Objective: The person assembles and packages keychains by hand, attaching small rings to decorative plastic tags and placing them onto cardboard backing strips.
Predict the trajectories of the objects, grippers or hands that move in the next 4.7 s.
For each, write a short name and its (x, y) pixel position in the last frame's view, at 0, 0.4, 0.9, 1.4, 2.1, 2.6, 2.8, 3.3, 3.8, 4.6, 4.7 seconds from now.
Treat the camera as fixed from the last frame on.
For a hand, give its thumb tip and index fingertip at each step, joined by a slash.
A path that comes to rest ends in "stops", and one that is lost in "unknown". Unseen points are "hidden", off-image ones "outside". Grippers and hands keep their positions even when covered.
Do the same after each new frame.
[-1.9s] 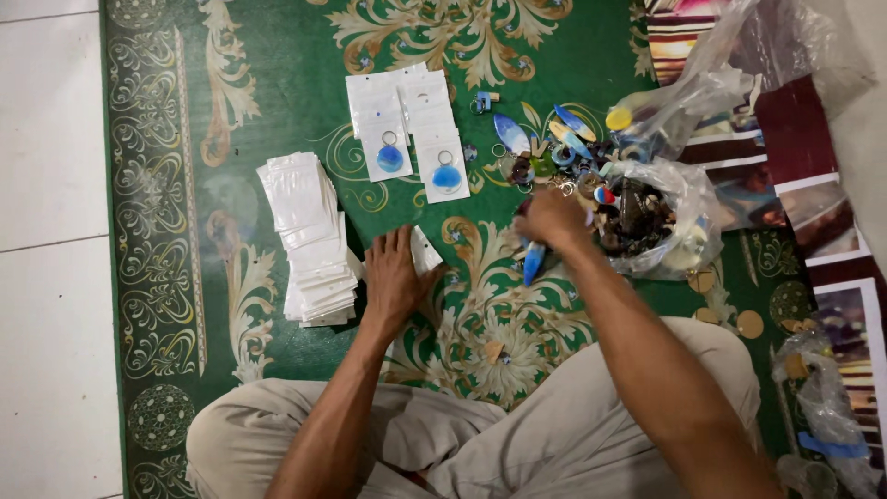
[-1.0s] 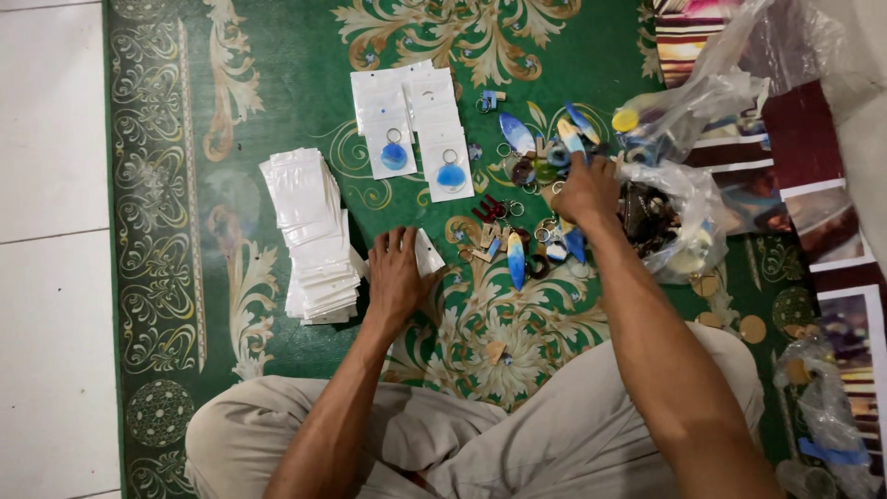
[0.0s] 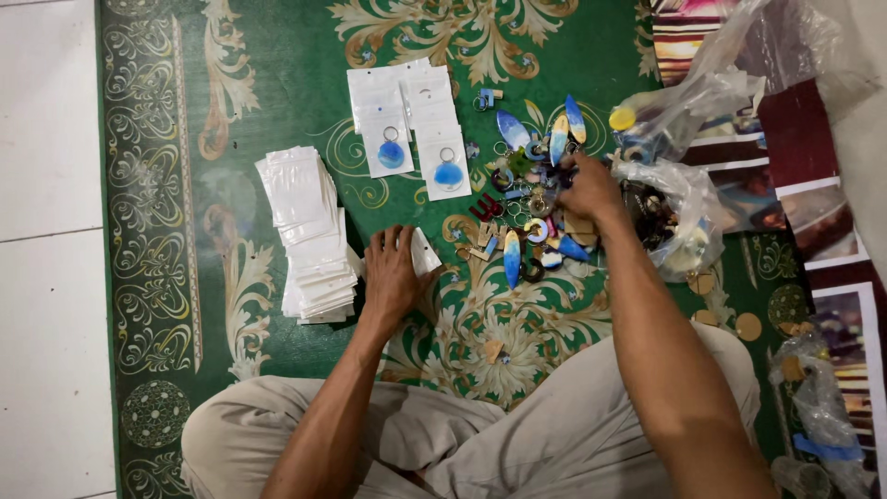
round cream and blue keychain: hidden hidden hidden hidden hidden (568, 157) (576, 153) (572, 156) (504, 171) (451, 228) (447, 230)
left hand: (438, 274)/(414, 231) (438, 274)/(414, 230) (433, 277)/(414, 231) (431, 277)/(414, 231) (437, 275)/(414, 232) (437, 277)/(415, 233) (436, 277)/(414, 232) (434, 276)/(413, 230) (441, 265)/(413, 216) (430, 229)/(426, 211) (433, 231)/(427, 210)
right hand: (562, 197)/(563, 171) (566, 184)/(568, 172) (535, 188)/(529, 181) (577, 168)/(575, 150) (556, 165)/(571, 145) (562, 169)/(578, 159) (568, 161)/(579, 155) (568, 153)/(584, 152) (517, 174)/(516, 158) (455, 230)/(450, 216) (457, 228)/(449, 221)

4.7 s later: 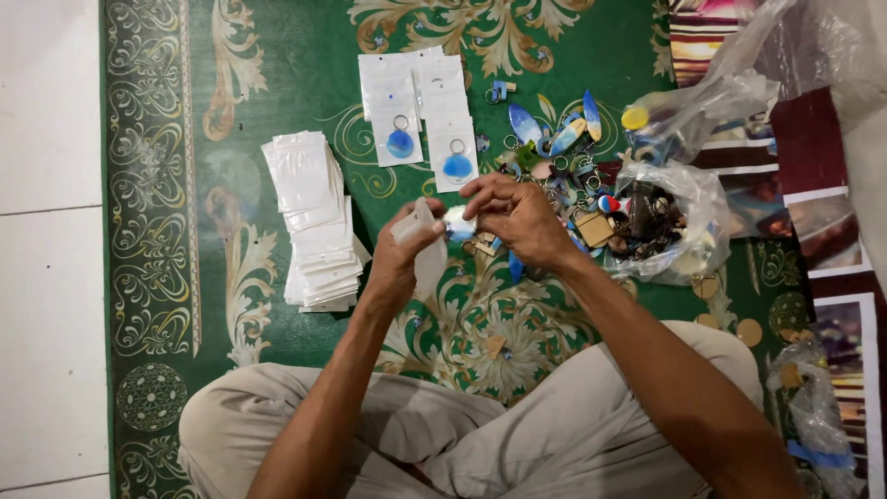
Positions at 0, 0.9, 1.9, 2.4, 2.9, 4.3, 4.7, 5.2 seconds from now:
white plastic pouch: (423, 244) (413, 241) (406, 229) (428, 237) (440, 236) (442, 224) (446, 232) (442, 235)
round cream and blue keychain: (459, 223) (453, 213) (464, 213) (453, 222) (444, 236) hidden (442, 245) (444, 249)
left hand: (445, 224)/(438, 202) (432, 217)/(427, 197) (448, 229)/(432, 204) (426, 241)/(432, 201) (429, 243)/(435, 201) (446, 249)/(433, 197) (444, 226)/(444, 216) (436, 210)/(445, 216)
right hand: (469, 222)/(461, 214) (470, 218)/(466, 197) (478, 210)/(477, 196) (467, 230)/(461, 198) (450, 240)/(457, 216) (437, 247)/(434, 239) (470, 223)/(470, 197) (464, 207)/(470, 215)

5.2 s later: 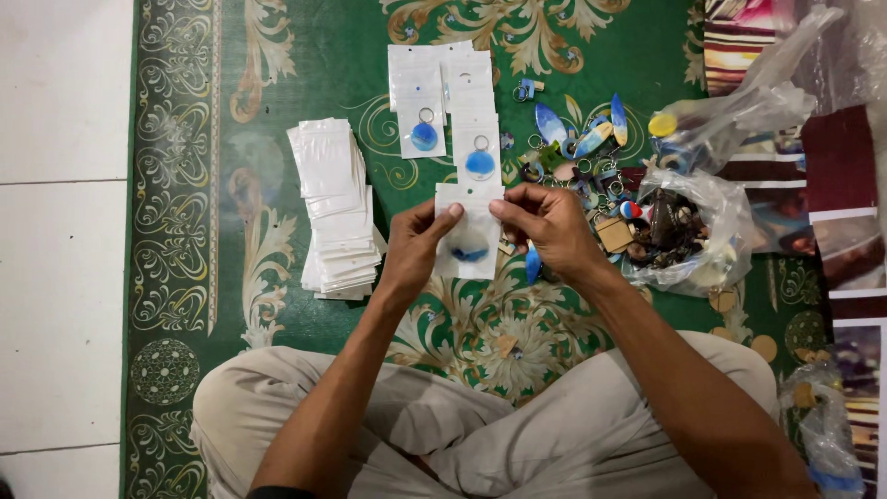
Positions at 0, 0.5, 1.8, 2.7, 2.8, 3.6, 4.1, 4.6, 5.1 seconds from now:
white plastic pouch: (467, 231) (473, 226) (455, 232) (436, 157) (431, 145) (422, 125) (418, 110) (421, 118) (421, 118)
round cream and blue keychain: (468, 245) (470, 238) (456, 245) (435, 165) (432, 154) hidden hidden (424, 131) (424, 131)
row of packaged keychains: (473, 115) (473, 115) (473, 115) (473, 115) (473, 115) (473, 115) (473, 115) (473, 115) (467, 94)
left hand: (464, 206)/(472, 212) (461, 205)/(464, 199) (458, 217)/(458, 210) (447, 219)/(410, 214) (458, 231)/(426, 219) (443, 231)/(425, 220) (450, 229)/(426, 218) (457, 228)/(435, 219) (464, 235)/(445, 222)
right hand: (491, 205)/(497, 213) (490, 206)/(494, 210) (465, 226)/(475, 233) (448, 166)/(450, 159) (444, 154)/(447, 144) (406, 183)/(405, 148) (402, 166)/(402, 132) (420, 175)/(429, 126) (452, 165)/(471, 133)

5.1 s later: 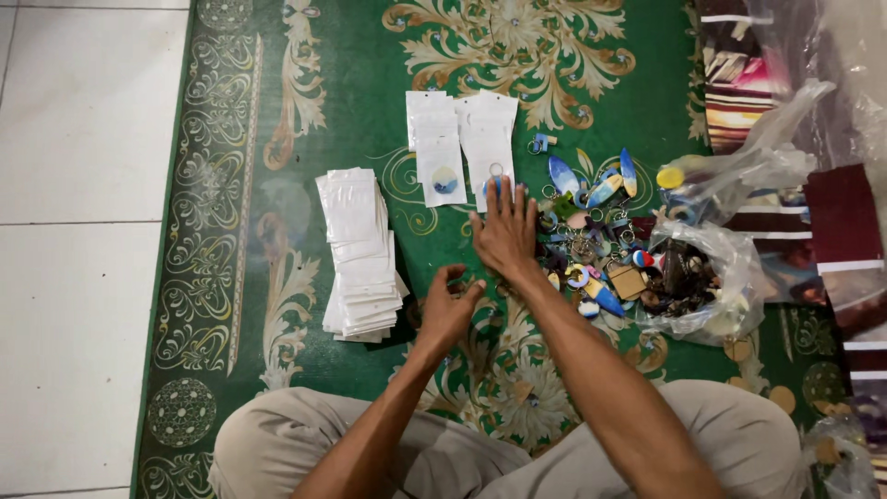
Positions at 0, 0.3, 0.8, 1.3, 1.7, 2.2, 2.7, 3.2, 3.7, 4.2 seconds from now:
white plastic pouch: hidden hidden hidden (351, 204) (351, 204) (351, 204) (336, 207) (494, 251) (505, 265) (521, 302)
left hand: (485, 282)/(465, 268) (483, 281)/(464, 268) (485, 282)/(467, 268) (483, 279)/(465, 266) (484, 280)/(466, 267) (353, 217)/(311, 213) (329, 233)/(321, 231) (459, 264)/(454, 233) (481, 276)/(475, 260) (515, 303)/(506, 266)
right hand: (471, 213)/(489, 182) (476, 203)/(492, 177) (467, 197)/(484, 161) (470, 194)/(488, 157) (479, 180)/(499, 148) (412, 269)/(418, 266) (471, 291)/(474, 280) (563, 249)/(556, 230) (565, 251)/(552, 256) (547, 270)/(530, 267)

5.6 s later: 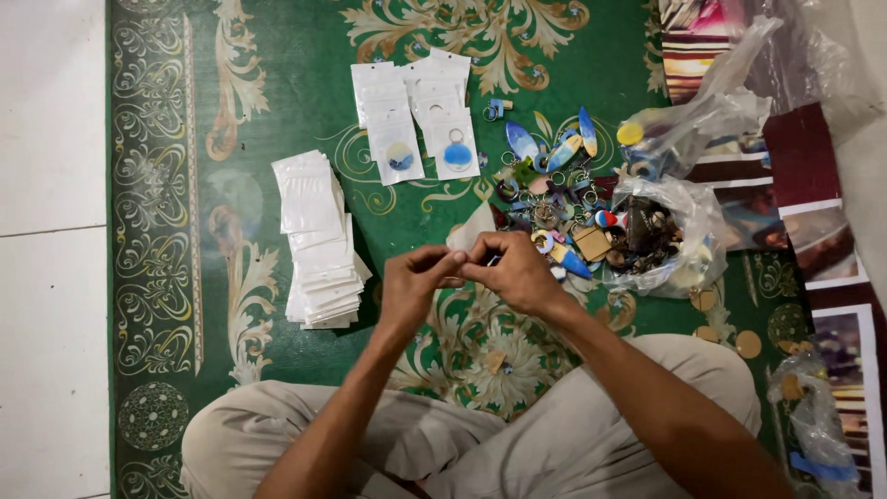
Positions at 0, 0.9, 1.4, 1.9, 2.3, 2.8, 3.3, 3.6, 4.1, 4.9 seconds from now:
white plastic pouch: (471, 233) (435, 256) (437, 244) (442, 240) (440, 240) (435, 235) (426, 237) (428, 235) (428, 242) (424, 241)
left hand: (462, 252)/(458, 253) (443, 267)/(441, 274) (443, 260)/(451, 269) (443, 266)/(445, 271) (446, 263)/(446, 272) (443, 255)/(444, 253) (439, 256)/(444, 257) (438, 254)/(441, 258) (432, 263)/(438, 258) (440, 267)/(440, 262)
right hand: (453, 268)/(464, 264) (451, 265)/(447, 274) (447, 262)/(442, 270) (448, 264)/(440, 271) (444, 264)/(441, 268) (449, 256)/(451, 254) (443, 255)/(441, 250) (448, 259)/(442, 253) (446, 260)/(447, 259) (455, 254)/(444, 246)

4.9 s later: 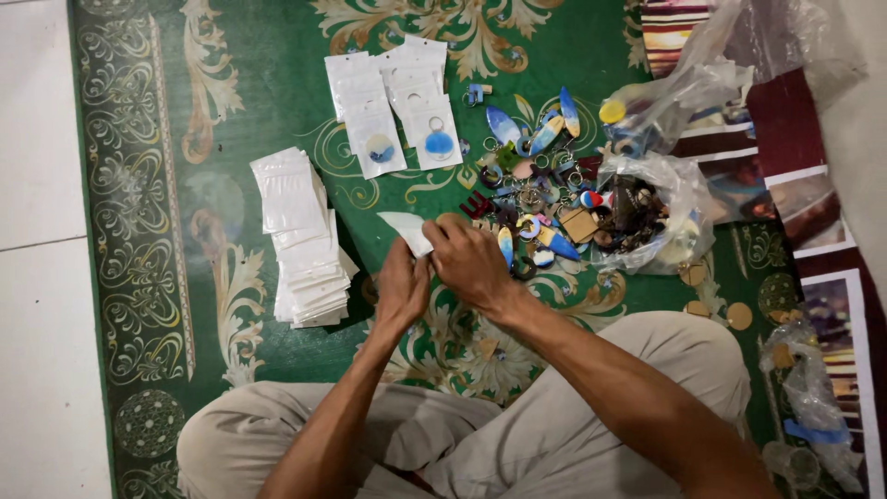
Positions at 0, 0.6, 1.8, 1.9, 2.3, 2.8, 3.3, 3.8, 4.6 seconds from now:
white plastic pouch: (409, 231) (433, 227) (440, 269) (439, 265) (453, 264) (451, 264) (451, 262) (394, 231) (383, 233)
left hand: (426, 257)/(426, 251) (438, 266)/(431, 263) (436, 256)/(438, 248) (430, 258)/(436, 246) (471, 284)/(448, 235) (469, 277)/(456, 247) (459, 270)/(455, 244) (380, 217)/(389, 208) (368, 214)/(372, 214)
right hand: (440, 242)/(429, 235) (459, 244)/(429, 224) (429, 264)/(439, 258) (432, 261)/(441, 261) (432, 251)/(449, 257) (446, 282)/(465, 260) (443, 261)/(458, 253) (407, 274)/(413, 237) (411, 247)/(418, 233)

